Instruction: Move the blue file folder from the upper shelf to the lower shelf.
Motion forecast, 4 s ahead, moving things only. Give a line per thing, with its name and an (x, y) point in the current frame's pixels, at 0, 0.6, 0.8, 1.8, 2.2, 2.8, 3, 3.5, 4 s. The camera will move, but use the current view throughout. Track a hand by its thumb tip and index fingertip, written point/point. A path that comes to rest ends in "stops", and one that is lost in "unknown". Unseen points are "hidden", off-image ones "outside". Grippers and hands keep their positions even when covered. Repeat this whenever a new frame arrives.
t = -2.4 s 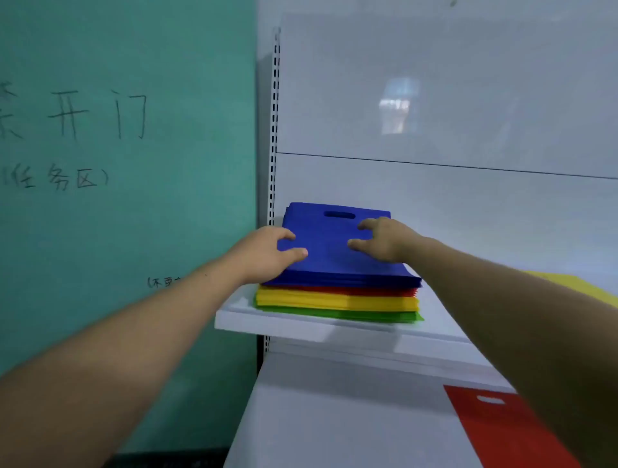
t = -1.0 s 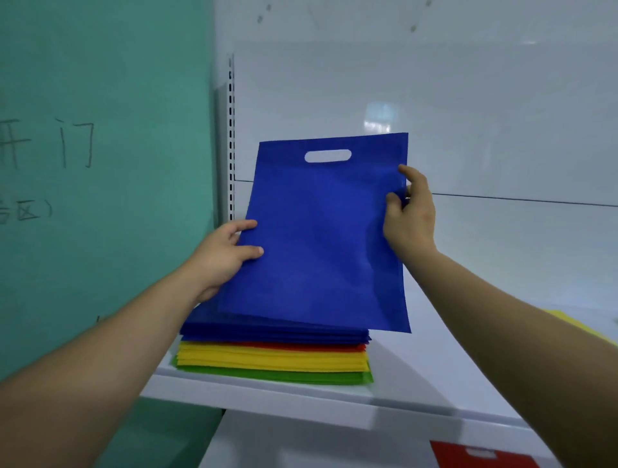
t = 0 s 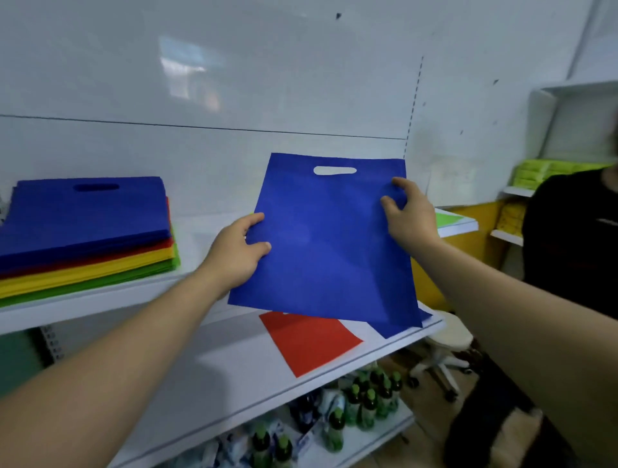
blue bag-style file folder: (330, 239) (471, 327) (448, 334) (397, 310) (393, 313) (386, 309) (387, 309) (387, 307) (406, 302)
left hand: (266, 237)/(261, 207) (421, 327)/(408, 302) (403, 333)/(391, 311) (375, 315)/(361, 305) (379, 319)/(365, 312) (394, 325)/(370, 312) (407, 336)/(381, 318) (403, 331)/(378, 319) (417, 325)/(394, 311)
right hand: (388, 193)/(395, 176) (516, 288)/(518, 275) (483, 296)/(484, 285) (412, 287)/(405, 278) (403, 292)/(398, 287) (398, 299)/(395, 289) (396, 300)/(394, 295) (394, 300)/(393, 297) (417, 290)/(415, 284)

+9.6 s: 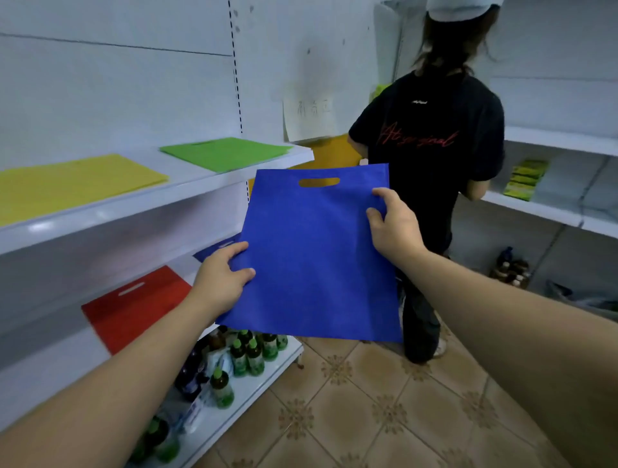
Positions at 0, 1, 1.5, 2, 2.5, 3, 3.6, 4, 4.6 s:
blue bag-style file folder: (315, 253) (272, 251) (264, 268) (248, 264) stops
left hand: (251, 267)/(246, 241) (243, 260)/(230, 252) (247, 273)/(230, 271) (244, 275)/(220, 272) (261, 279)/(237, 272) (260, 275)/(236, 270) (277, 262)/(254, 250) (251, 225)/(215, 202) (46, 194)/outside
right hand: (370, 205)/(376, 185) (288, 214)/(286, 208) (277, 240)/(271, 236) (263, 248)/(262, 235) (261, 247)/(261, 242) (262, 247)/(262, 242) (276, 224)/(275, 213) (260, 168)/(254, 149) (67, 113)/(62, 92)

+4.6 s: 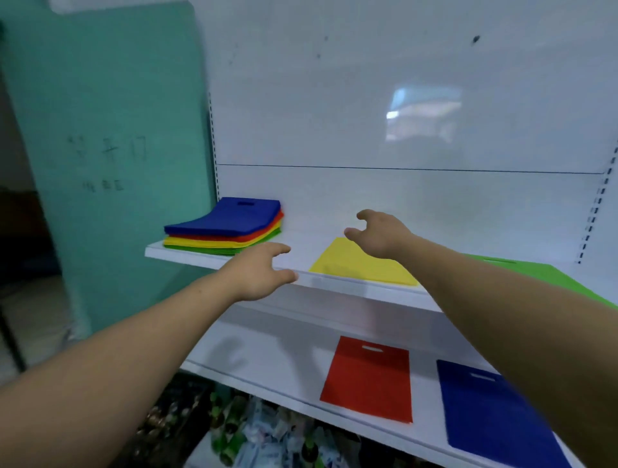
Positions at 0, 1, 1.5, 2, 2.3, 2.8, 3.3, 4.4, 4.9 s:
blue bag-style file folder: (234, 216) (234, 216) (234, 216) (237, 220) (231, 206) (226, 197) (273, 231) outside (548, 459)
left hand: (297, 272)/(289, 243) (188, 229)/(189, 215) (200, 217)/(205, 210) (214, 223)/(214, 220) (212, 221)/(212, 212) (198, 198)/(203, 182) (241, 226)/(252, 209) (466, 409)/(484, 383) (470, 413)/(479, 393)
right hand: (346, 228)/(360, 213) (234, 211)/(250, 202) (252, 212)/(268, 207) (267, 213)/(274, 200) (259, 187)/(260, 175) (259, 172)/(267, 160) (318, 204)/(334, 189) outside outside

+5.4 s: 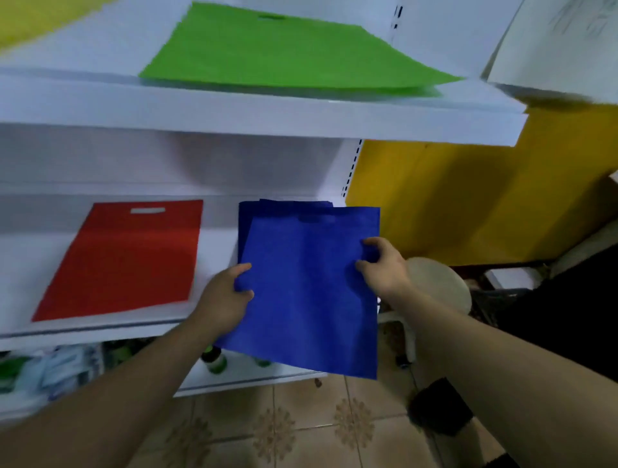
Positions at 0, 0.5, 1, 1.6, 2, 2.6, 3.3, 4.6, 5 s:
blue bag-style file folder: (307, 288) (287, 266) (291, 261) (288, 252) (288, 248) (299, 228) stops
left hand: (249, 288)/(249, 262) (264, 288)/(242, 256) (281, 324)/(266, 276) (277, 305)/(258, 272) (278, 300)/(257, 269) (245, 349)/(234, 287) unknown
right hand: (360, 258)/(364, 238) (324, 246)/(335, 233) (320, 253)/(332, 238) (319, 247)/(329, 234) (321, 245)/(331, 234) (327, 256)/(352, 226) unknown

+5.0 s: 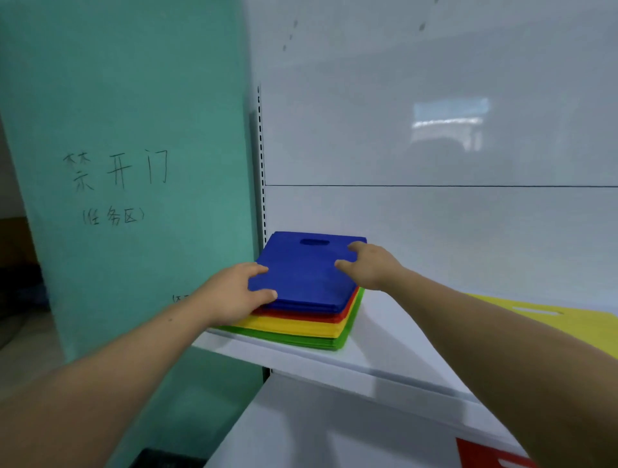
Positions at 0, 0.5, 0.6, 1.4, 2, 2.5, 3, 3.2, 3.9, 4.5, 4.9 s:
blue bag-style file folder: (304, 268) (301, 272) (301, 269) (317, 242) (511, 350) hidden hidden hidden outside outside outside
left hand: (276, 291)/(267, 264) (268, 285)/(263, 273) (268, 279)/(265, 277) (264, 251)/(271, 227) (392, 316)/(406, 274) unknown
right hand: (337, 259)/(351, 243) (340, 270)/(358, 257) (348, 271)/(362, 253) (394, 208)/(392, 179) outside unknown

